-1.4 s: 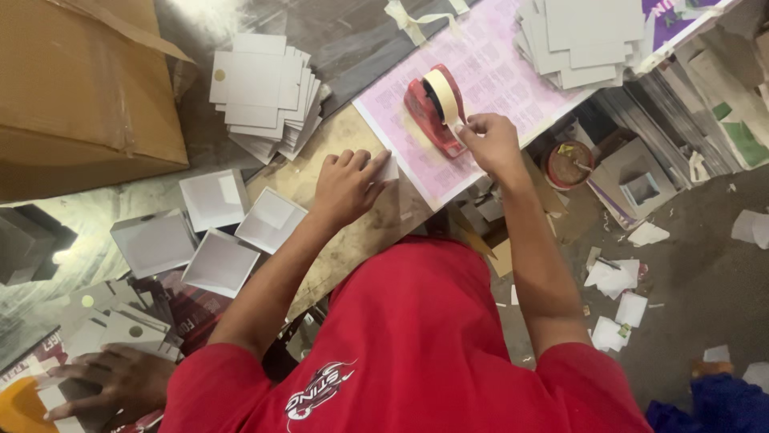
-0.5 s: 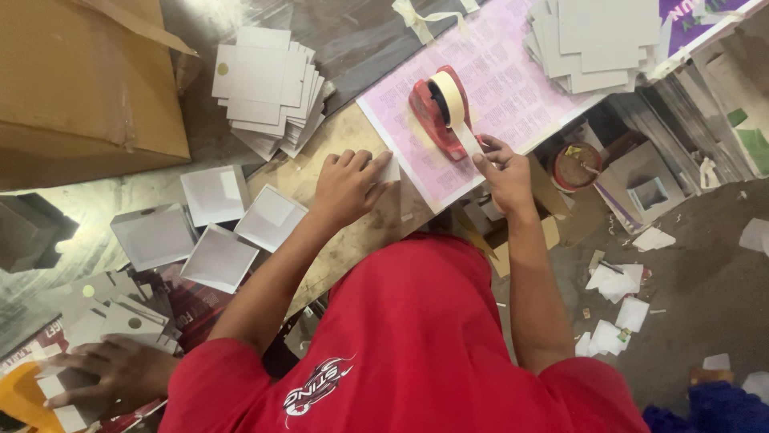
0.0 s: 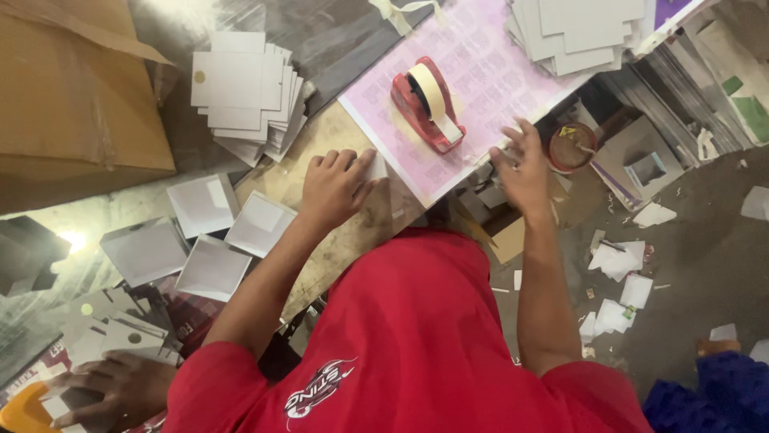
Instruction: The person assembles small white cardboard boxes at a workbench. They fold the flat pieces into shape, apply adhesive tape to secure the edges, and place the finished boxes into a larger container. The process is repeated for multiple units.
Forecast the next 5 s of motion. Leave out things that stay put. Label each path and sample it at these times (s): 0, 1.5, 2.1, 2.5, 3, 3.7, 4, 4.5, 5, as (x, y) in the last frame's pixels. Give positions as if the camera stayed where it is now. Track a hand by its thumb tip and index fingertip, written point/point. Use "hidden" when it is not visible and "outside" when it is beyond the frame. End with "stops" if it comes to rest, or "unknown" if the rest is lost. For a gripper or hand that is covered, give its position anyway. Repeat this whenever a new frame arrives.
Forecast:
right hand: (494, 153)/(517, 124) (498, 150)/(549, 111) (451, 139)/(509, 64) (465, 157)/(523, 101) (525, 171)/(564, 127) (395, 165)/(405, 103) (392, 160)/(395, 95) (388, 168)/(392, 90) (387, 172)/(386, 95)

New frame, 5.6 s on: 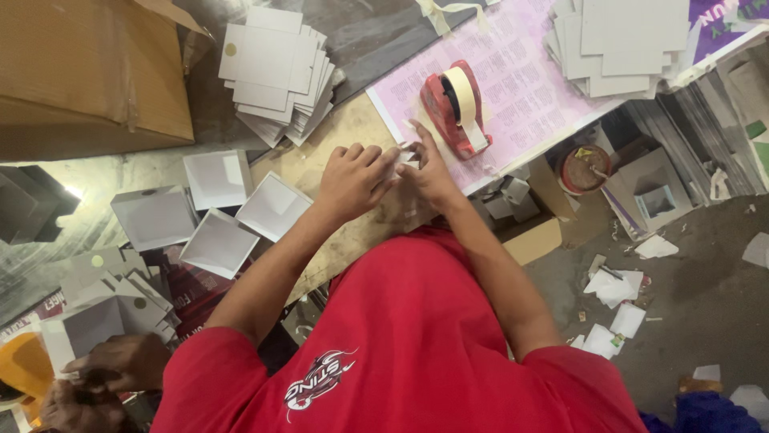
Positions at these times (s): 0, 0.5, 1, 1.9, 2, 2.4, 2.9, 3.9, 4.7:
small white cardboard box: (387, 172) (386, 177) (375, 164) (379, 171) (383, 175) (385, 177) (384, 183) stops
left hand: (395, 180)/(397, 150) (390, 183)/(393, 149) (363, 176)/(352, 155) (380, 190)/(383, 150) (382, 193)/(386, 151) (384, 197)/(385, 158) (386, 198)/(393, 172) stops
right hand: (391, 167)/(408, 115) (406, 168)/(430, 132) (396, 155)/(437, 122) (397, 186)/(419, 112) (397, 188)/(422, 113) (396, 183)/(411, 117) (398, 183)/(410, 117) (410, 182)/(446, 124) (391, 183)/(419, 134)

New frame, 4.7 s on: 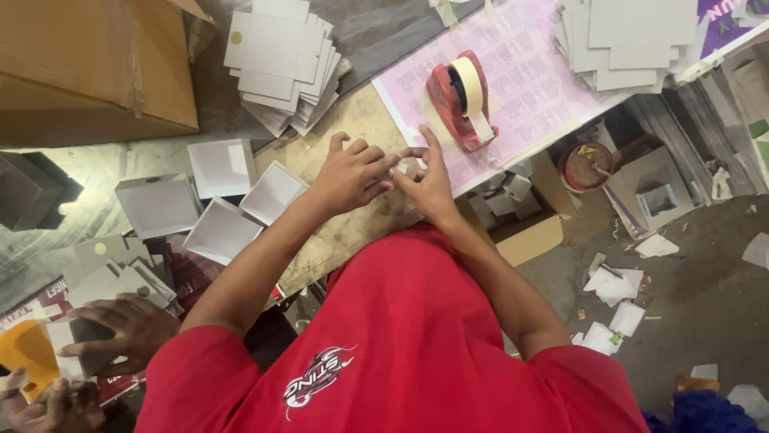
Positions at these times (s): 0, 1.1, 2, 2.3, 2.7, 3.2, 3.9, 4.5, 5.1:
small white cardboard box: (389, 180) (357, 147) (393, 169) (395, 167) (396, 167) (395, 172) (398, 184) stops
left hand: (389, 189)/(397, 160) (364, 133)/(360, 125) (384, 184)/(398, 151) (392, 187)/(405, 160) (396, 189)/(406, 157) (402, 186)/(404, 157) (406, 188)/(407, 164) (408, 190)/(409, 167) (409, 194)/(408, 166)
right hand: (395, 175)/(423, 126) (398, 187)/(434, 127) (400, 170)/(402, 127) (387, 174)/(405, 125) (395, 174)/(409, 121) (382, 174)/(406, 124) (423, 173)/(421, 150) (410, 179)/(413, 143) (411, 172)/(406, 164)

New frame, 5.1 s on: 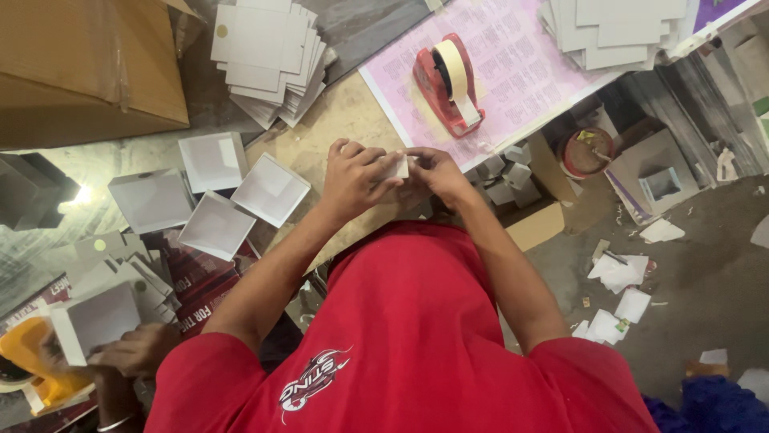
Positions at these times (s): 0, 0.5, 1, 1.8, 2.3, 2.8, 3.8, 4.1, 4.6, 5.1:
small white cardboard box: (392, 172) (389, 157) (379, 171) (386, 174) stops
left hand: (401, 182)/(399, 154) (401, 207)/(393, 172) (375, 190)/(379, 157) (393, 188)/(393, 158) stops
right hand: (404, 161)/(399, 153) (411, 161)/(410, 140) (392, 169)/(383, 164) (393, 159)/(385, 157) (395, 162)/(398, 146) (471, 104)/(476, 112) (485, 132)/(505, 125) (487, 139)/(507, 140) (514, 170)/(519, 166) (409, 160)/(421, 127)

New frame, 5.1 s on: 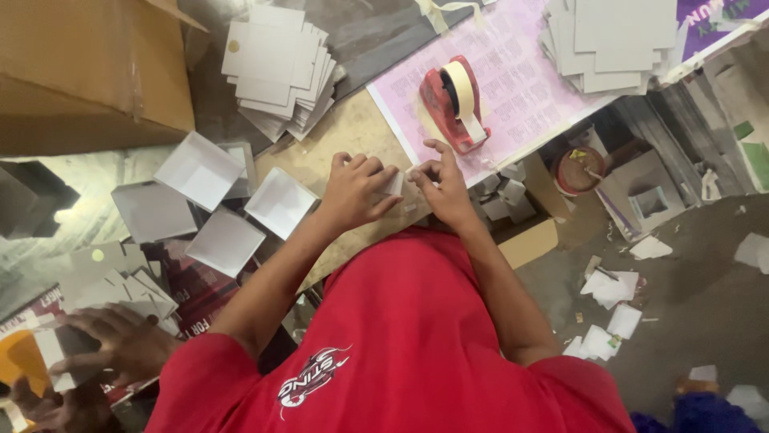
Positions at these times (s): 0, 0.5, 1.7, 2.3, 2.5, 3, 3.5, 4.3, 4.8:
small white cardboard box: (388, 188) (390, 186) (392, 187) (391, 186) (396, 194) (419, 214) (511, 244) hidden hidden
small white cardboard box: (280, 202) (280, 202) (280, 202) (280, 202) (280, 202) (280, 202) (280, 202) (330, 168) (409, 184)
left hand: (398, 200)/(394, 171) (400, 199)/(396, 170) (401, 201)/(394, 173) (394, 200)/(392, 148) (400, 214)/(402, 167) (430, 200)/(429, 164) (379, 183)/(371, 165) (352, 207)/(348, 202) (415, 188)/(427, 183)
right hand: (412, 175)/(424, 143) (404, 181)/(408, 156) (405, 183)/(392, 183) (390, 190)/(395, 188) (412, 199)/(404, 199) (449, 201)/(436, 203) (533, 244)/(523, 247) (477, 211)/(480, 211) (436, 206)/(436, 170)

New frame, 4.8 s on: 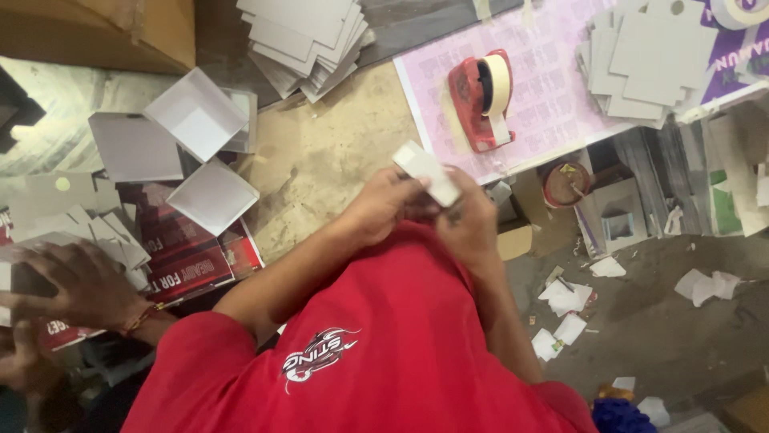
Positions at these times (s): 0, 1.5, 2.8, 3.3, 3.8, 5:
small white cardboard box: (213, 196) (213, 196) (213, 196) (213, 196) (230, 180) (529, 226)
small white cardboard box: (196, 114) (233, 98) (442, 191) (513, 230) hidden hidden
small white cardboard box: (135, 147) (135, 147) (135, 147) (135, 147) (135, 147) (119, 139)
left hand: (422, 177)/(434, 174) (283, 135)/(282, 131) (412, 163)/(415, 160) (349, 196)/(337, 167) (261, 199)/(218, 138) (182, 142)/(146, 141)
right hand: (440, 200)/(449, 165) (436, 201)/(432, 195) (441, 249)/(483, 189) (528, 247)/(538, 231) (478, 228)/(479, 230) (530, 250)/(534, 261)

